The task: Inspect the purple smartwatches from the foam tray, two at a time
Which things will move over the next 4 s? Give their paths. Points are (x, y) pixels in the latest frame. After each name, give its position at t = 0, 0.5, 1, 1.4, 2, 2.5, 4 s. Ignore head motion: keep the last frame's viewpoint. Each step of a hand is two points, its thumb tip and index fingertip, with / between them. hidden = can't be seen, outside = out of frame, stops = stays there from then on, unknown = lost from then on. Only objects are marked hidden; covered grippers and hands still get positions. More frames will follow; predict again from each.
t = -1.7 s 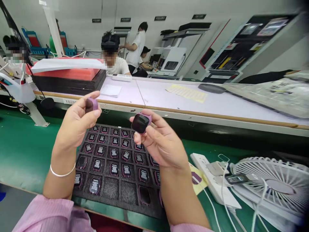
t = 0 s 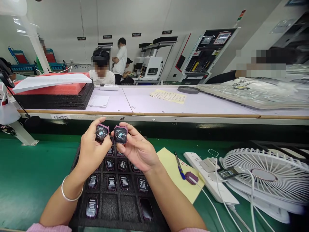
purple smartwatch: (101, 133) (102, 133) (103, 134) (104, 134) (103, 134) (104, 133) (112, 129)
purple smartwatch: (121, 134) (123, 133) (122, 134) (122, 135) (121, 136) (122, 136) (126, 130)
left hand: (106, 136)/(105, 119) (109, 135)/(107, 119) (110, 137)/(107, 120) (111, 136)/(109, 121) (112, 135)/(108, 121) (113, 136)/(109, 121) (114, 130)/(111, 120)

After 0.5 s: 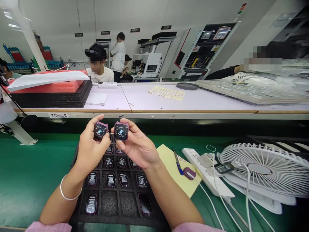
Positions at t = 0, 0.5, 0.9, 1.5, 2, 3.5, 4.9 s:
purple smartwatch: (100, 131) (101, 132) (102, 132) (101, 132) (102, 131) (111, 127) (112, 130)
left hand: (107, 133)/(105, 117) (108, 135)/(105, 118) (110, 134)/(107, 119) (110, 133)/(106, 119) (111, 134)/(107, 119) (112, 128)/(110, 118) (114, 127)/(112, 122)

